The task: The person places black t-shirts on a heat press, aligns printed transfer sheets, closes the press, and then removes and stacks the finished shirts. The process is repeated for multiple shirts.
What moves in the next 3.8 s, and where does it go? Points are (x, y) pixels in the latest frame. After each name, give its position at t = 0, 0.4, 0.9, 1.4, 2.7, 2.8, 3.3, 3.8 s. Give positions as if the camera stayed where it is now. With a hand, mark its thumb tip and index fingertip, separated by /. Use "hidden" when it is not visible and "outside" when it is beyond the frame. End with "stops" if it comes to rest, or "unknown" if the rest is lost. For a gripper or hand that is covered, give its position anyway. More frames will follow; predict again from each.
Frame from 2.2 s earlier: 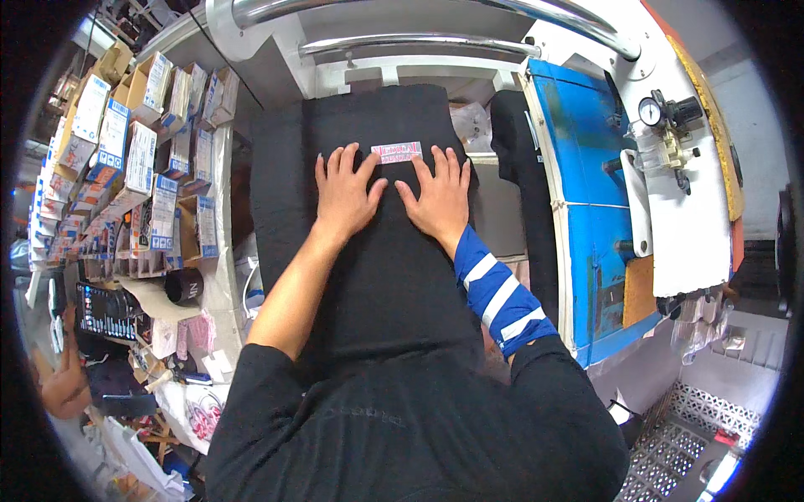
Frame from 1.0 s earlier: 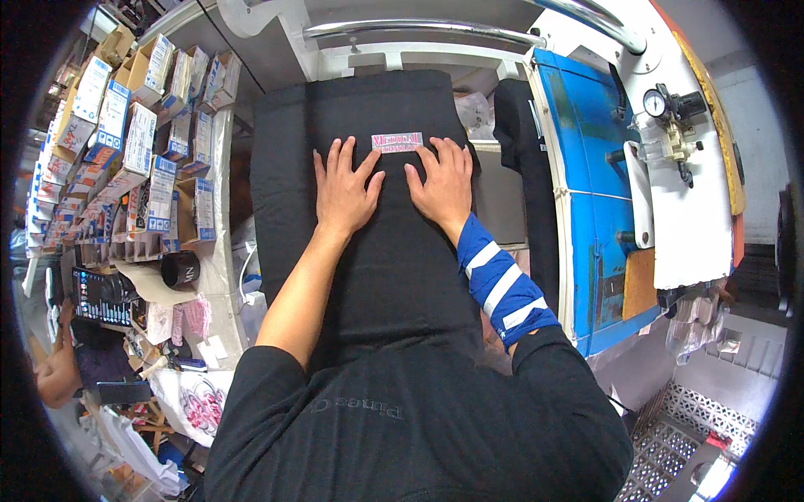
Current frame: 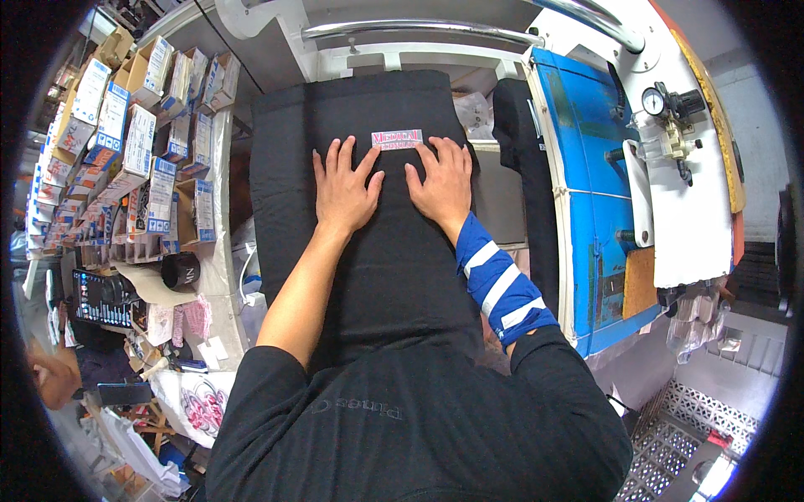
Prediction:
left hand: (378, 175)/(376, 146) (379, 174)/(374, 145) (378, 174)/(374, 145) (379, 174)/(373, 145) (368, 293)/(368, 274) (367, 291)/(367, 272) (369, 221)/(367, 200) (372, 155)/(364, 135)

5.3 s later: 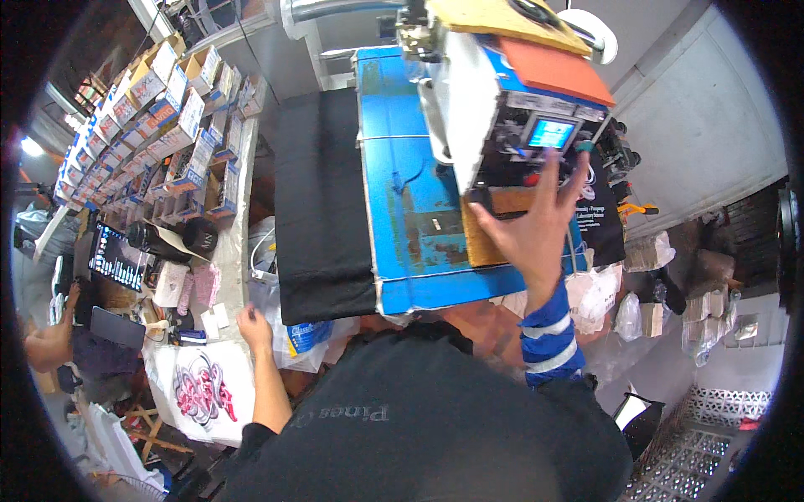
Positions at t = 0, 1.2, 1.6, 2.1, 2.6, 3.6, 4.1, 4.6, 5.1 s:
blue and white heat press head: (459, 157) (377, 168) stops
black printed t-shirt: (601, 220) (606, 205) (655, 250) outside outside outside stops
left hand: (256, 310)/(252, 305) (502, 269)/(495, 273) (565, 298)/(565, 283) unknown
right hand: (480, 209)/(552, 145) (619, 243)/(618, 243) (694, 156)/(686, 129) unknown

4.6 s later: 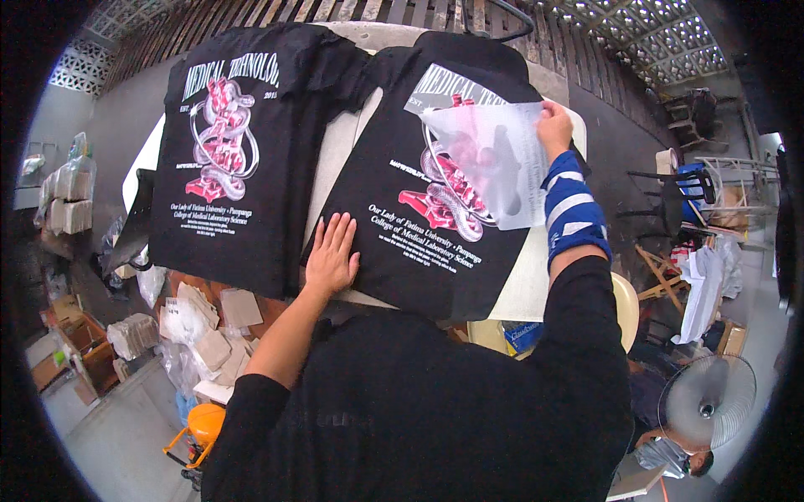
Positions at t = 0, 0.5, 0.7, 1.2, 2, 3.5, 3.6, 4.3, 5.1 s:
black printed t-shirt: (433, 182) (433, 182) (455, 173) (438, 176) (450, 206) (343, 441) (337, 450) (278, 483) outside
large translucent transfer film: (490, 151) (596, 158) (650, 266) (461, 453) (471, 452) (469, 439) stops
left hand: (356, 254)/(352, 220) (351, 253)/(350, 219) (342, 217)/(332, 187) (343, 197)/(347, 187) (367, 276)/(364, 261) (348, 468)/(358, 474) (337, 467)/(341, 469) outside outside
right hand: (544, 114)/(543, 103) (674, 208)/(682, 203) (650, 362)/(654, 360) (400, 436)/(401, 435) (463, 448)/(455, 450) (322, 489)/(334, 478) (314, 499)/(327, 489) (215, 472)/(219, 476) outside

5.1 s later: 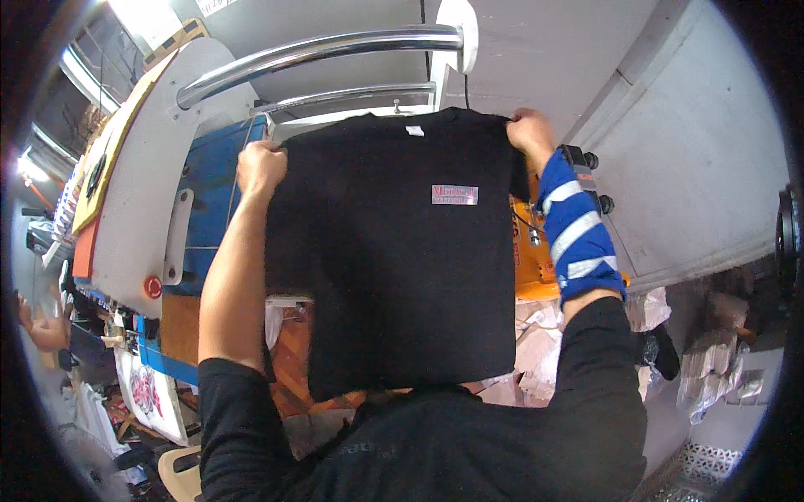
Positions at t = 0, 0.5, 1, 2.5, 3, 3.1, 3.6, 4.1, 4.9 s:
black t-shirt with small chest logo: (264, 241) (264, 241) (264, 241) (264, 241) (264, 241) (264, 241) (264, 241) (264, 241) (232, 263)
blue and white heat press head: (182, 245) (182, 245) (182, 245) (184, 244) (242, 332) (256, 311) (353, 230) (397, 230) (259, 225)
black printed t-shirt: (402, 245) (418, 255) stops
small logo transfer film: (455, 195) (430, 163) (500, 144) (485, 401) (376, 441) (349, 440) hidden hidden hidden
left hand: (276, 150)/(275, 150) (343, 166)/(335, 146) (314, 334)/(311, 330) (164, 286)/(148, 280) (353, 450)/(348, 439) (333, 448)/(333, 440) (216, 358)/(225, 362) (237, 371)/(243, 373) (171, 198)/(184, 195)
right hand: (513, 128)/(513, 127) (435, 164)/(429, 146) (507, 145)/(505, 139) (482, 413)/(483, 406) (382, 446)/(378, 443) (359, 441)/(355, 439) (373, 281)/(452, 250) (500, 280)/(568, 267) (219, 310)/(222, 307)

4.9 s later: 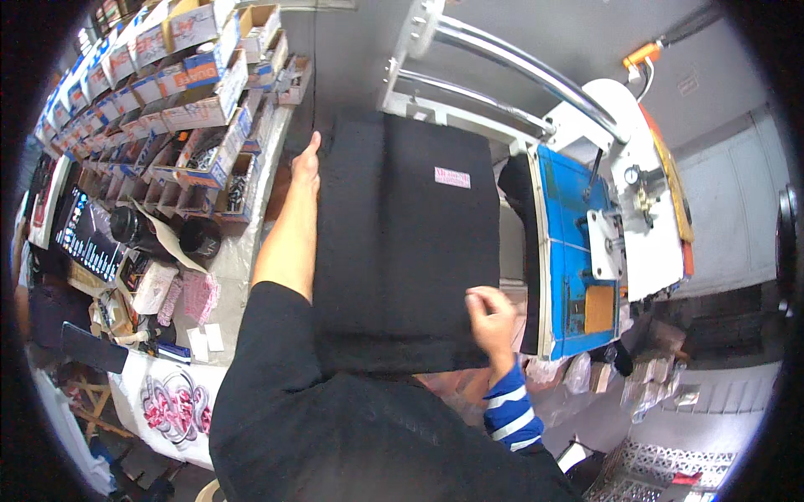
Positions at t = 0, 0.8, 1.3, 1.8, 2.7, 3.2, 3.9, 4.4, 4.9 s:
black t-shirt with small chest logo: (404, 238) (423, 275) stops
left hand: (316, 128)/(321, 131) (83, 208)/(78, 216) (78, 216)/(73, 227) (120, 251)/(119, 255) (128, 244)/(125, 243) (117, 262)/(116, 257) (120, 262)/(117, 264) stops
right hand: (480, 296)/(479, 293) (454, 233)/(457, 230) (456, 235)/(460, 233) (455, 232)/(459, 229) stops

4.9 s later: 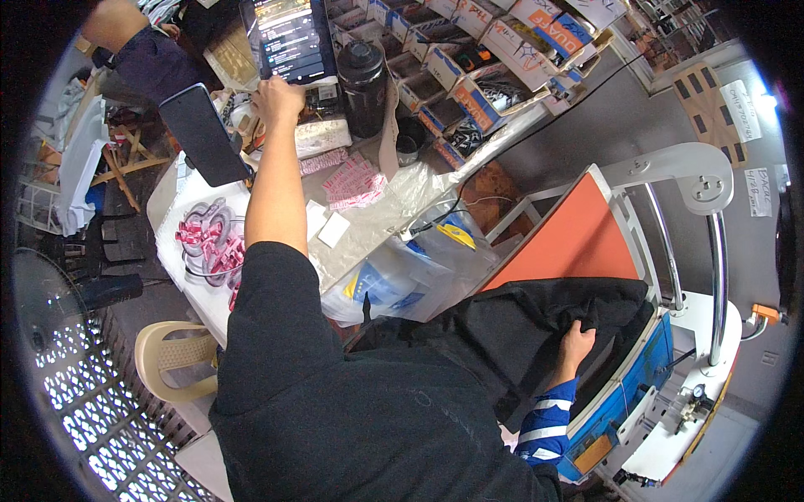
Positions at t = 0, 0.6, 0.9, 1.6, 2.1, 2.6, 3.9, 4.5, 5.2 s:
black t-shirt with small chest logo: (521, 331) (522, 333) (523, 333) (523, 334) (527, 334) (612, 485) (552, 430) (541, 296) (547, 294)
left hand: (293, 87)/(281, 84) (288, 91)/(276, 87) (286, 92)/(275, 87) (287, 90)/(280, 89) (343, 122)/(334, 135) (648, 433)/(682, 432) (468, 311)/(435, 301) (565, 141)/(559, 138) (592, 196)/(596, 180)
right hand: (578, 318)/(583, 315) (579, 319)/(580, 320) (579, 318)/(581, 319) (579, 317)/(582, 320) (619, 318)/(615, 309) unknown

